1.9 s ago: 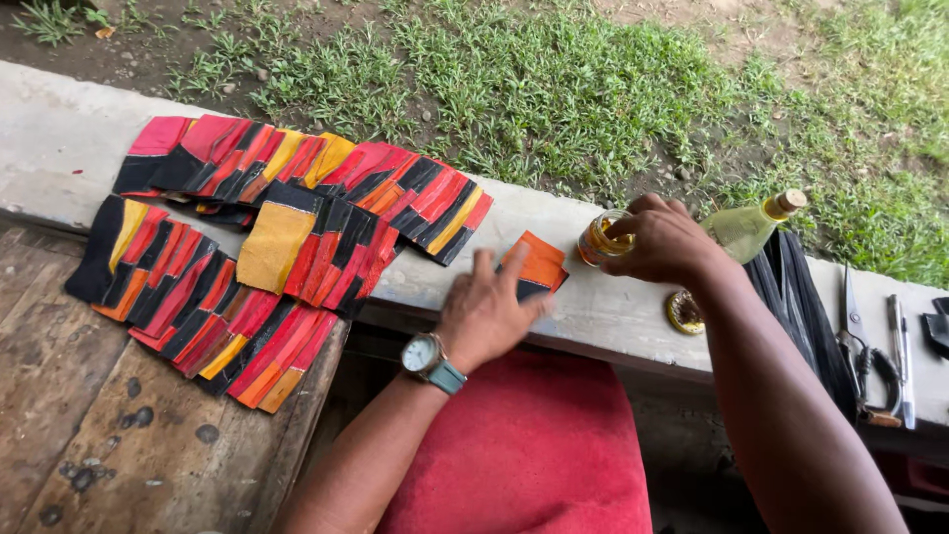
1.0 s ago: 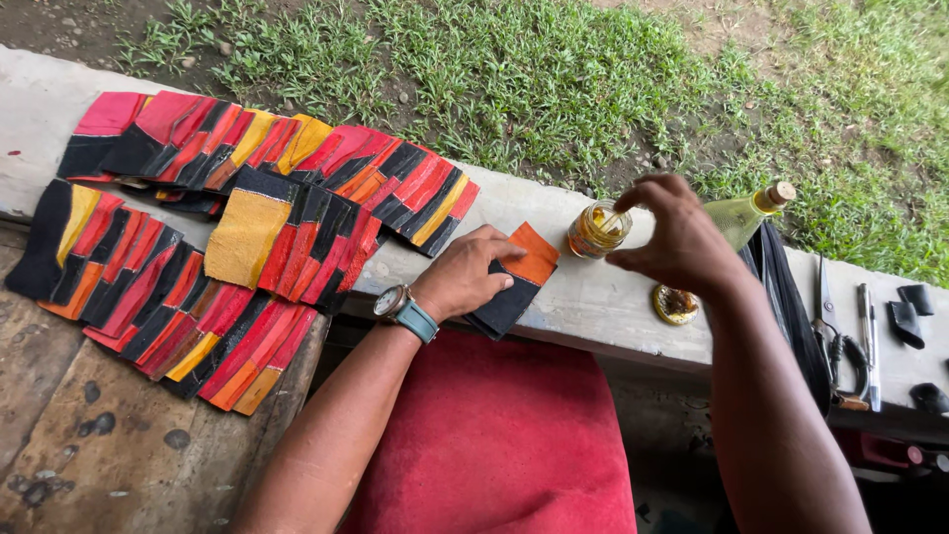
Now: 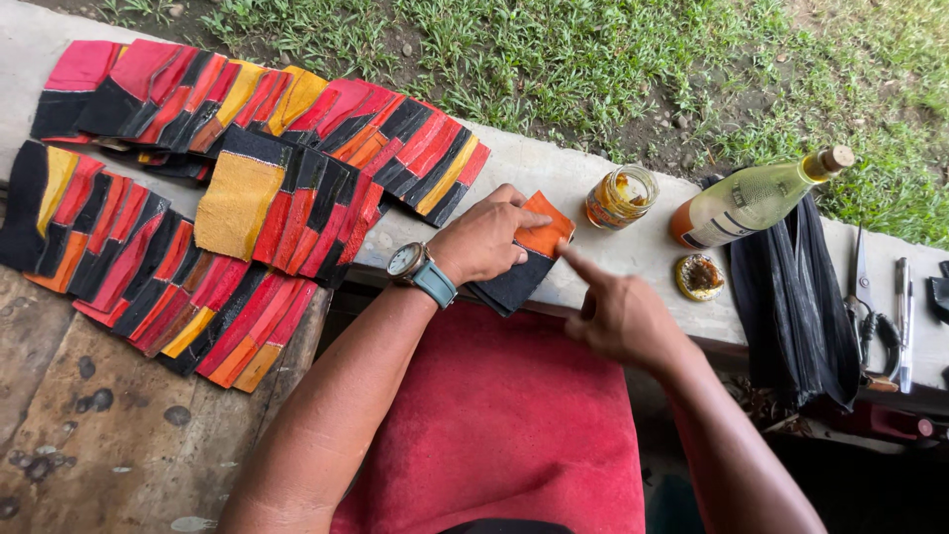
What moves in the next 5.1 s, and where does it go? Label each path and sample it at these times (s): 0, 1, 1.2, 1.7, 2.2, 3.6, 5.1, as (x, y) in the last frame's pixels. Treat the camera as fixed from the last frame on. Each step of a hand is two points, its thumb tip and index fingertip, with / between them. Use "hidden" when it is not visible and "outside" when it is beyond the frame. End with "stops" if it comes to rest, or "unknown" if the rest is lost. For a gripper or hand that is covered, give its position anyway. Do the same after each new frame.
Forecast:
orange and black leather piece: (523, 252) (527, 249) (529, 247) (519, 251) (523, 250) (403, 135) (229, 184)
red-orange leather piece with black end: hidden hidden hidden hidden hidden (491, 234) (535, 250)
small glass jar of glue: (620, 197) (620, 197) (620, 197) (620, 197) (620, 197) (620, 197) (602, 214)
left hand: (522, 260)/(548, 218) (529, 259)/(551, 216) (527, 257)/(553, 218) (517, 264)/(542, 225) (520, 260)/(545, 220) (380, 134)/(373, 92) (525, 266)/(514, 207)
right hand: (582, 324)/(572, 241) (538, 374)/(508, 320) (545, 372)/(528, 315) (588, 287)/(575, 225) (575, 309)/(554, 271) (578, 284)/(604, 232) (586, 227)/(585, 191)

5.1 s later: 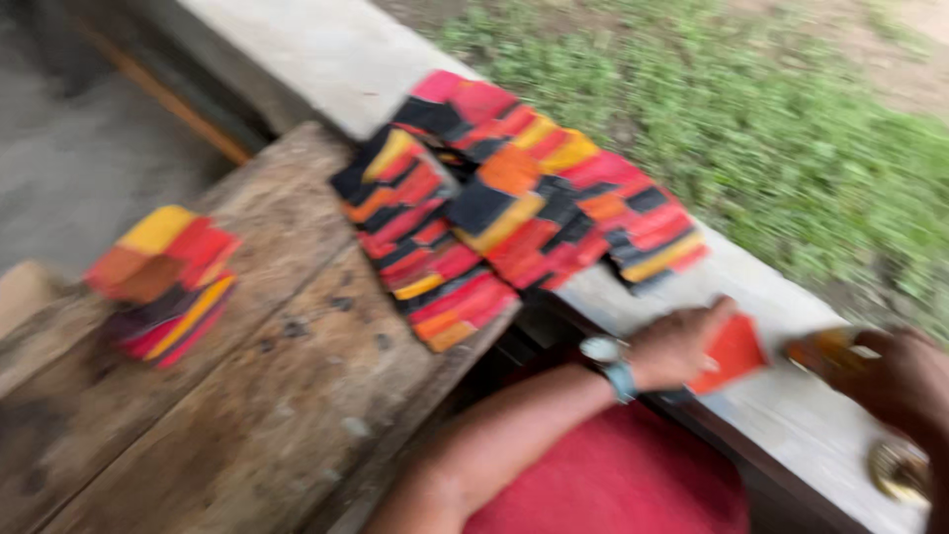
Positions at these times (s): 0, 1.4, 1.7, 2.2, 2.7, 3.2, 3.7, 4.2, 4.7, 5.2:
red-orange leather piece with black end: (724, 356) (713, 360) (714, 363) (730, 364) (730, 362) (691, 256) (496, 170) (516, 183) stops
red and black leather piece: hidden hidden hidden hidden hidden (713, 368) (713, 368) (718, 366) (731, 356) (725, 367)
small glass jar of glue: (827, 353) (867, 354) (867, 354) (867, 354) (867, 354) (867, 354) (849, 357) (865, 355) stops
left hand: (716, 365)/(730, 306) (712, 358)/(745, 334) (718, 362)/(747, 336) (731, 365)/(759, 337) (730, 364)/(758, 339) (674, 248)/(666, 239) (492, 157)/(493, 134) (725, 363)/(743, 336) (733, 394)/(755, 359) (726, 369)/(743, 355)
right hand: (793, 359)/(806, 324) (813, 474)/(843, 384) (793, 442)/(797, 365) (715, 488)/(749, 387) (693, 483)/(694, 410) (840, 406)/(881, 366) (828, 381)/(851, 370) (878, 403)/(914, 359) (792, 470)/(813, 373) (744, 475)/(769, 384)

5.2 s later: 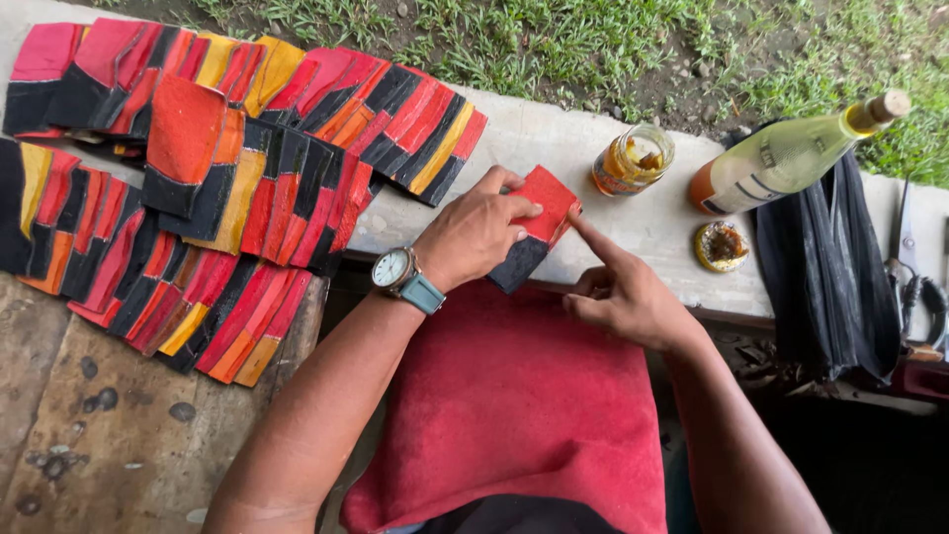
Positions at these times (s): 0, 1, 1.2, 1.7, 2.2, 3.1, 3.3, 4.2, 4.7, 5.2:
red and black leather piece: (531, 227) (481, 153) (179, 69) (168, 115) stops
left hand: (523, 234)/(533, 212) (435, 153)/(429, 137) (144, 73)/(133, 47) (159, 81)/(119, 55) (511, 218)/(496, 197) (525, 234)/(536, 193) (527, 237)/(536, 195) (530, 234)/(540, 192) (529, 233)/(536, 193) (523, 239)/(533, 198)
right hand: (568, 325)/(561, 230) (621, 225)/(642, 171) (631, 213)/(647, 162) (638, 192)/(649, 174) (684, 180)/(705, 118) (549, 330)/(551, 240) (543, 340)/(532, 262) (633, 193)/(649, 159) (637, 192)/(653, 143) (584, 293)/(592, 199)

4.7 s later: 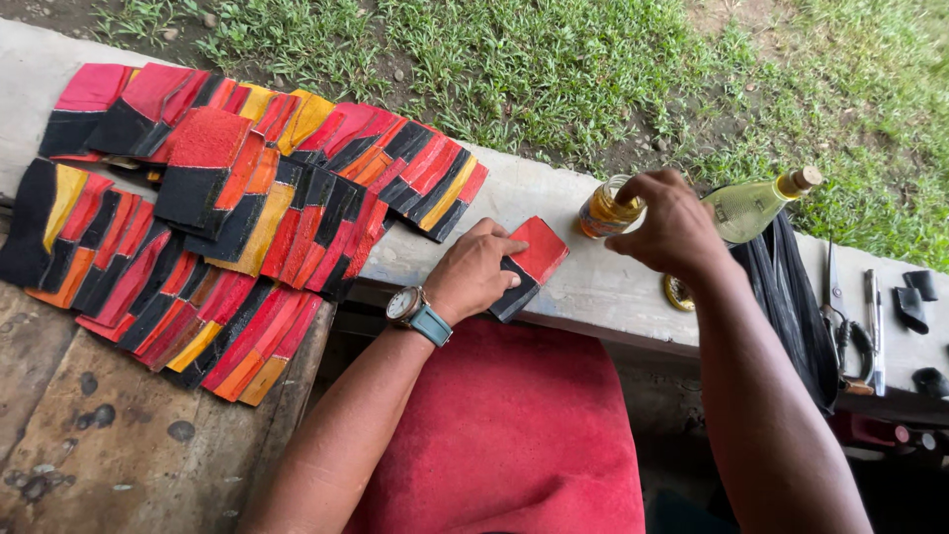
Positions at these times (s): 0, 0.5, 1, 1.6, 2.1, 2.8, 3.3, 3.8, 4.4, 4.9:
red and black leather piece: (523, 267) (522, 271) (519, 270) (514, 253) (464, 178) (460, 190) stops
red and black leather piece: hidden hidden hidden hidden (505, 274) (526, 266) (515, 264) (522, 265) (526, 269) (528, 269)
small glass jar of glue: (609, 208) (600, 216) (600, 216) (600, 216) (600, 216) (590, 217) (609, 212) stops
left hand: (516, 281)/(523, 245) (511, 287)/(520, 249) (513, 286)/(520, 249) (500, 251)/(497, 221) (454, 175)/(445, 150) (510, 263)/(506, 240) (513, 263)/(524, 240) (515, 273)/(525, 240) (521, 274)/(530, 245) (522, 274)/(533, 244)
right hand: (611, 246)/(624, 205) (568, 337)/(572, 252) (530, 399)/(518, 317) (530, 402)/(533, 332) (546, 396)/(550, 340) (581, 248)/(597, 222) (610, 242)/(624, 198) (581, 326)/(572, 247) (551, 373)/(555, 284) (536, 382)/(522, 312)

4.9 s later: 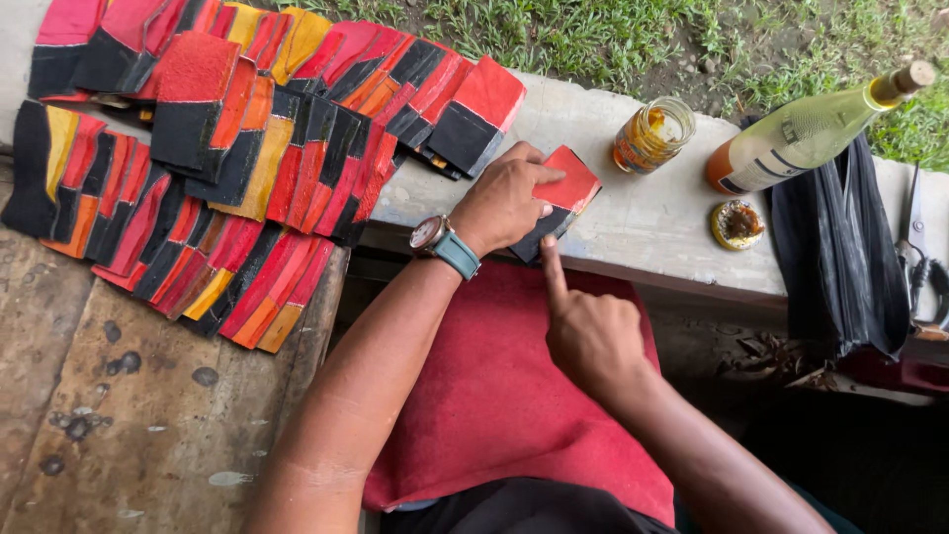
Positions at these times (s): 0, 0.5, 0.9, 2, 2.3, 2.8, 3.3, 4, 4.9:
red and black leather piece: (555, 202) (550, 210) (553, 204) (471, 91) stops
left hand: (547, 209)/(560, 175) (546, 212)/(562, 179) (550, 210)/(561, 177) (466, 86)/(480, 59) (532, 168)/(513, 144) (548, 202)/(534, 154) (542, 202)/(547, 162) (547, 209)/(560, 177) (541, 193)/(533, 176)
right hand: (560, 321)/(546, 249) (562, 302)/(541, 260) (619, 233)/(605, 183) (654, 173)/(661, 118) (629, 173)/(652, 144) (651, 162)/(648, 125) (697, 183)/(720, 92) (574, 288)/(590, 196) (631, 167)/(655, 132)

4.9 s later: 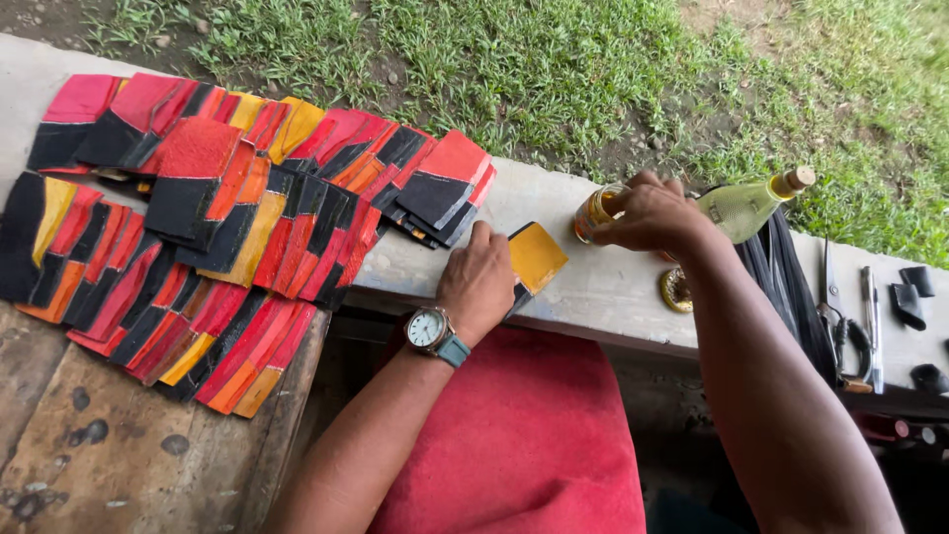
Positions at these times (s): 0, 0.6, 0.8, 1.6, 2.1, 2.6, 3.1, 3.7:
yellow and black leather piece: (526, 267) (524, 261) (519, 261) (524, 257) (522, 257) (517, 235) (451, 159) (468, 170)
corked glass bottle: (733, 212) (733, 212) (733, 212) (733, 212) (733, 212) (733, 212) (733, 212) (765, 208)
left hand: (508, 270)/(501, 254) (519, 267)/(523, 233) (511, 268)/(523, 242) (511, 272)/(529, 240) (511, 273)/(528, 238) (501, 247)/(519, 208) (437, 174)/(445, 139) (808, 173)/(769, 163)
right hand: (590, 244)/(610, 212) (610, 251)/(623, 208) (612, 232)/(627, 181) (534, 372)/(510, 302) (566, 326)/(558, 264) (551, 398)/(521, 355) (632, 376)/(652, 329) (706, 227)/(810, 151)

